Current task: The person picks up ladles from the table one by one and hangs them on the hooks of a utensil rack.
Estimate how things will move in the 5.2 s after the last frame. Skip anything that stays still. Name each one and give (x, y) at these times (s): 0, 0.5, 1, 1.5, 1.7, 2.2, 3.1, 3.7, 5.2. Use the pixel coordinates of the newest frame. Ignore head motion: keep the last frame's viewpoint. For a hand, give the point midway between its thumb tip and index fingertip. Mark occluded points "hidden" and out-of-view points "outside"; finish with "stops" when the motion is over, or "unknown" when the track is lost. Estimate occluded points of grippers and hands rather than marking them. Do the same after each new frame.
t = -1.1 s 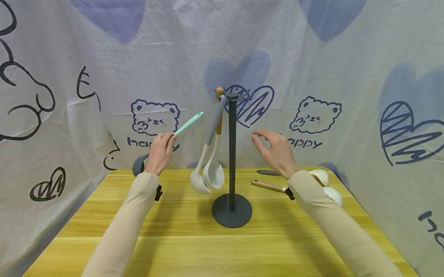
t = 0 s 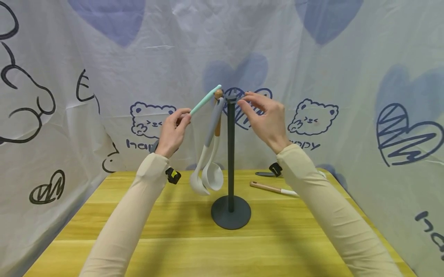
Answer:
dark ladle with mint green handle: (190, 114) (194, 114) (202, 120) (202, 150) (205, 161) stops
left hand: (192, 115) (196, 116) (203, 122) (212, 127) (213, 129) (215, 131) (201, 130) (194, 138) (195, 154)
right hand: (238, 104) (238, 103) (238, 103) (239, 103) (239, 103) (239, 102) (247, 103) (253, 125) (288, 187)

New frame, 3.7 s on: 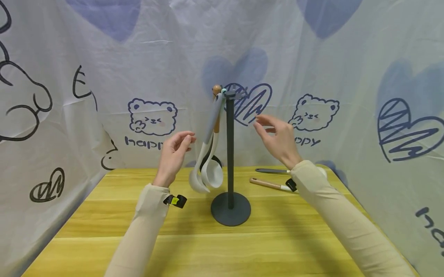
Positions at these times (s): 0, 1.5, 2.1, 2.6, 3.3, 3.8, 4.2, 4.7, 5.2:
white ladle with wooden handle: (285, 188) (285, 188) (286, 188) (287, 189) (286, 175) (284, 159) (279, 149) (267, 139) (263, 134)
left hand: (193, 135) (193, 151) (196, 152) (198, 147) (202, 118) (213, 97) (218, 91) (222, 88) (225, 90)
right hand: (252, 122) (287, 184) (290, 187) (291, 189) (288, 176) (284, 163) (276, 153) (264, 145) (260, 140)

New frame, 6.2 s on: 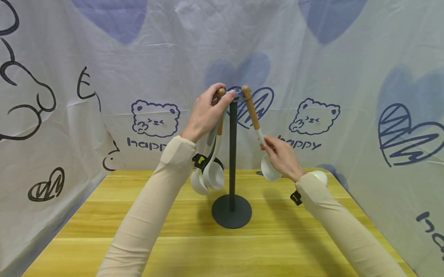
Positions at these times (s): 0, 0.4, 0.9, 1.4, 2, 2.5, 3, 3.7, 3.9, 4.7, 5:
white ladle with wooden handle: (260, 135) (259, 136) (256, 139) (250, 140) (246, 141) stops
small white ladle with gray handle: (318, 177) (318, 177) (318, 177) (318, 177) (318, 177) (318, 177) (318, 177) (318, 177) (318, 177) (290, 175) (290, 175)
left hand: (229, 93) (229, 93) (229, 93) (229, 93) (226, 92) (221, 95) (214, 103) (210, 108) (209, 111) stops
right hand: (258, 142) (257, 143) (252, 146) (247, 148) (242, 150) (250, 149) (271, 157) (292, 173) (295, 174) (295, 177) (298, 177)

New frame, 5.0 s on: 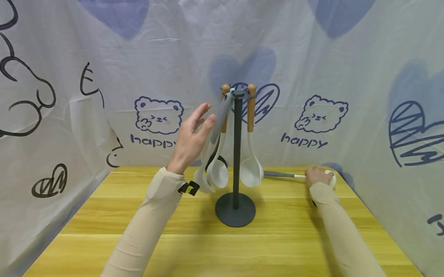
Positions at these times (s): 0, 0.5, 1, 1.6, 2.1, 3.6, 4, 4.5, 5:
small white ladle with gray handle: (298, 176) (302, 164) (301, 159) (293, 151) (286, 145) (272, 138) (274, 140) (267, 143) (262, 147)
left hand: (211, 110) (213, 104) (215, 96) (221, 85) (225, 85) (233, 87) (235, 89) (235, 89) (236, 92)
right hand: (302, 176) (304, 169) (302, 166) (290, 157) (281, 153) (269, 150) (270, 151) (265, 156) (260, 160)

